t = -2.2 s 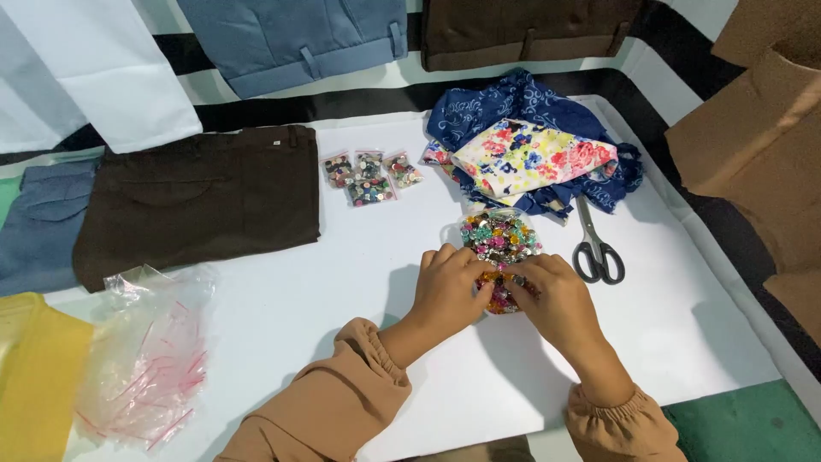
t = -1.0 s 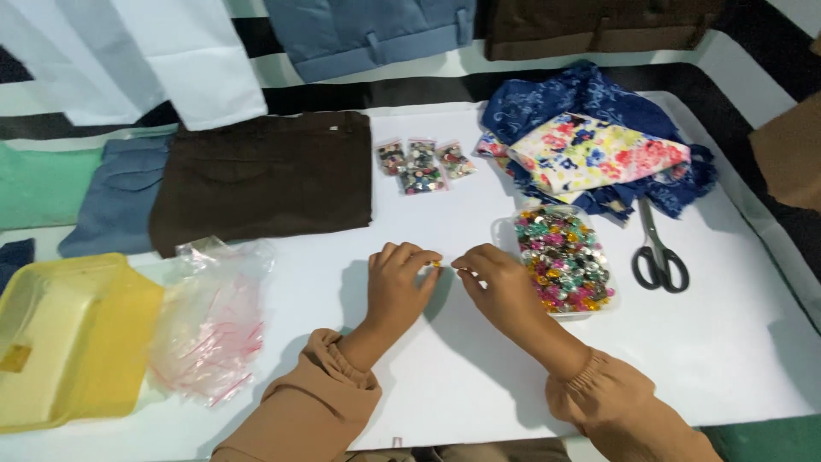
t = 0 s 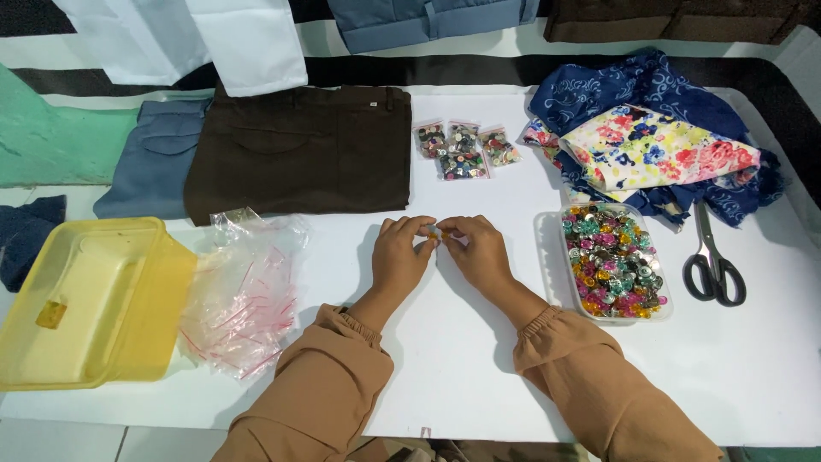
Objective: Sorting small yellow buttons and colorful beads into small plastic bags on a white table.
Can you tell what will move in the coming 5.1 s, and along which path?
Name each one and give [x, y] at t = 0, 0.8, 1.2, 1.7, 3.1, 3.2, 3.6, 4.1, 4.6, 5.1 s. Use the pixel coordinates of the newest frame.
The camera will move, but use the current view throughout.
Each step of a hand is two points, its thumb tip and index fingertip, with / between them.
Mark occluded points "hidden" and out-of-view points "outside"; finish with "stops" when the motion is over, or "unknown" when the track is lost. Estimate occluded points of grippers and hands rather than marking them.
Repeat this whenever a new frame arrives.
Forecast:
left hand: [428, 244]/[431, 226] [513, 276]/[526, 263] [574, 268]/[584, 255] [575, 269]/[582, 263] [460, 260]/[461, 254] [440, 257]/[438, 251] [432, 252]/[434, 244] [429, 252]/[428, 239] [462, 261]/[464, 252] [559, 281]/[568, 274]
right hand: [449, 240]/[442, 226] [537, 274]/[525, 268] [604, 281]/[603, 268] [597, 282]/[596, 269] [491, 271]/[487, 264] [475, 263]/[471, 250] [449, 251]/[443, 227] [447, 253]/[443, 230] [478, 267]/[473, 251] [595, 285]/[592, 273]

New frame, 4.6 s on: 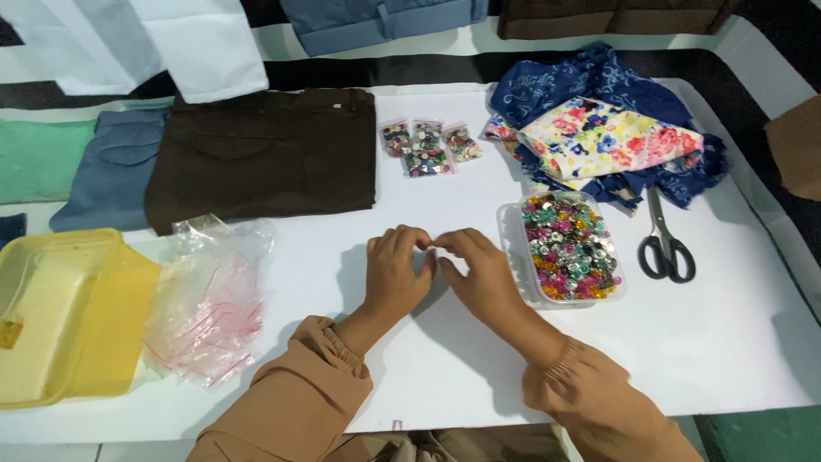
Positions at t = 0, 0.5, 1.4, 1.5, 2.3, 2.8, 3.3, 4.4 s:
small yellow button: hidden hidden hidden hidden hidden [456, 266] [419, 250] [410, 245]
left hand: [428, 254]/[429, 244] [522, 268]/[530, 260] [535, 277]/[533, 267] [533, 277]/[533, 267] [541, 264]/[537, 258] [414, 258]/[411, 254] [395, 256]/[394, 247] [464, 282]/[477, 268]
right hand: [443, 258]/[437, 242] [556, 269]/[553, 258] [557, 280]/[556, 264] [556, 279]/[555, 265] [558, 275]/[558, 260] [461, 271]/[456, 264] [427, 255]/[419, 244] [504, 271]/[496, 262]

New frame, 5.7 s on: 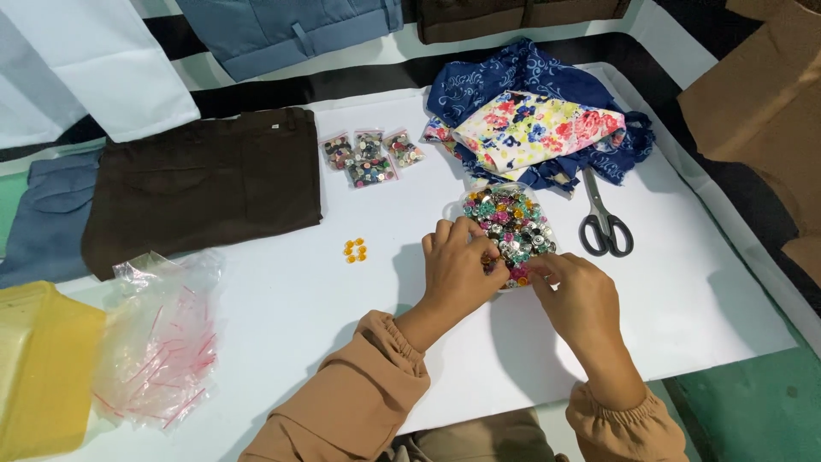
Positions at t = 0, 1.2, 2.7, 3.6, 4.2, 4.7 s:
small clear zip bag: hidden hidden hidden hidden [165, 332] [309, 262]
left hand: [496, 265]/[489, 261] [354, 275]/[352, 273] [180, 360]/[166, 344] [146, 375]/[140, 365] [184, 332]/[140, 305] [310, 259]/[311, 253]
right hand: [537, 277]/[530, 266] [375, 266]/[361, 244] [262, 326]/[245, 322] [171, 351]/[163, 354] [187, 306]/[170, 307] [316, 254]/[308, 240]

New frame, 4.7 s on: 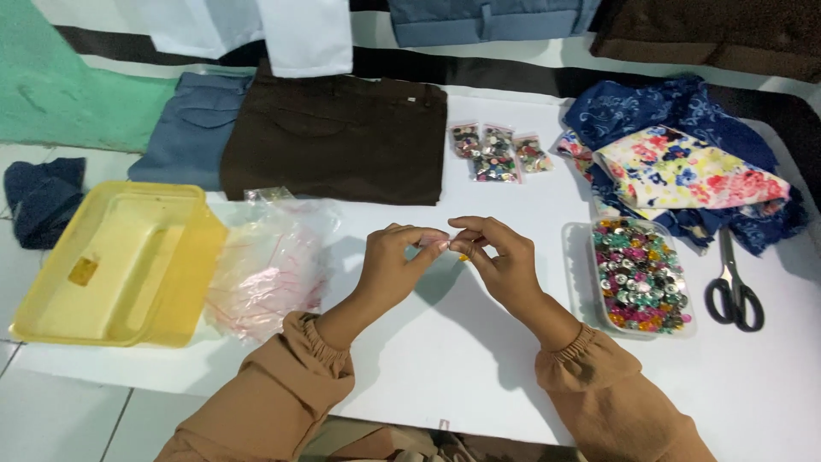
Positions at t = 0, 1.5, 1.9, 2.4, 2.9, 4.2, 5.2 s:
left hand: [442, 244]/[444, 238] [462, 271]/[465, 233] [457, 255]/[442, 217] [459, 256]/[443, 220] stops
right hand: [453, 241]/[451, 225] [455, 255]/[454, 246] [475, 252]/[472, 239] [475, 265]/[472, 254] [470, 263]/[465, 252] [468, 257]/[459, 245] [478, 233]/[474, 222]

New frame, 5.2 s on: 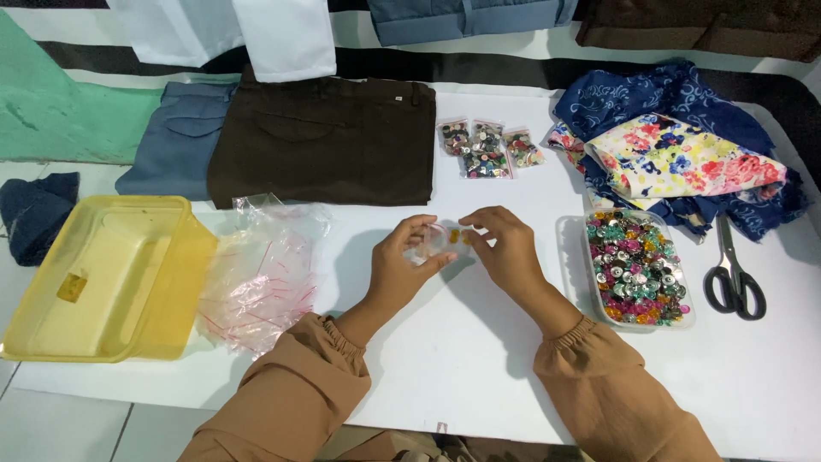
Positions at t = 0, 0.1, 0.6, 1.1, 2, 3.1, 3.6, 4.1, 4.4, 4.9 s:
small clear zip bag: [428, 244] [429, 246] [432, 247] [434, 246] [426, 244] [430, 245] [433, 244] [452, 243] [444, 245] [282, 287]
left hand: [454, 258]/[433, 220] [454, 259]/[434, 222] [455, 260]/[435, 223] [460, 259]/[438, 222] [455, 256]/[430, 217] [456, 257]/[431, 219] [452, 262]/[434, 215] [458, 261]/[452, 248] [451, 272]/[446, 256] [279, 309]/[258, 289]
right hand: [468, 231]/[464, 221] [467, 239]/[463, 223] [466, 240]/[459, 222] [451, 234]/[452, 206] [462, 237]/[448, 226] [438, 231]/[432, 228] [451, 244]/[449, 210] [462, 230]/[462, 203] [452, 229]/[452, 203] [276, 280]/[274, 275]

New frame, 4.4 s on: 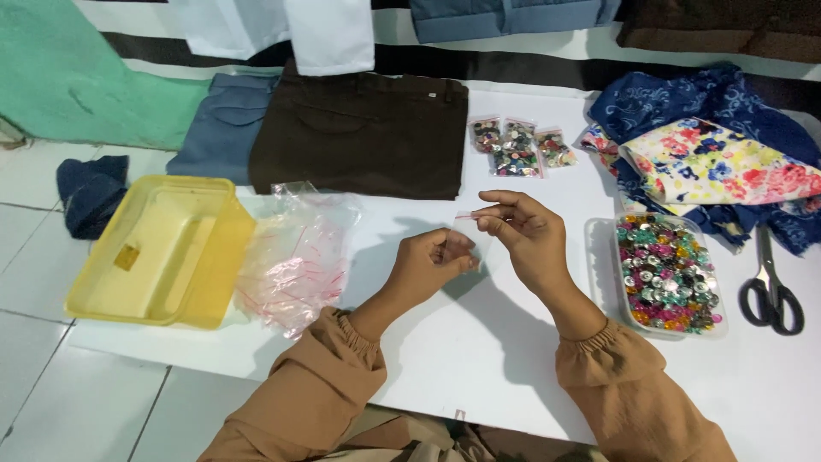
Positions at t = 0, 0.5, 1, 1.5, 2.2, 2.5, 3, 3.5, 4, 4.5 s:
small clear zip bag: [470, 236] [315, 265] [133, 276] hidden hidden hidden hidden hidden hidden hidden
left hand: [475, 263]/[471, 248] [311, 284]/[293, 264] [76, 271]/[65, 257] [153, 302]/[158, 301] [164, 310]/[170, 294] [138, 268]/[145, 258] [373, 237]/[381, 234] [593, 286]/[601, 275] [656, 329]/[666, 320] [631, 316]/[645, 314]
right hand: [478, 221]/[480, 195] [310, 257]/[308, 253] [162, 267]/[150, 242] [204, 305]/[205, 299] [218, 288]/[219, 289] [162, 247]/[167, 251] [404, 246]/[398, 239] [663, 268]/[659, 255] [696, 324]/[691, 311] [668, 338]/[668, 325]

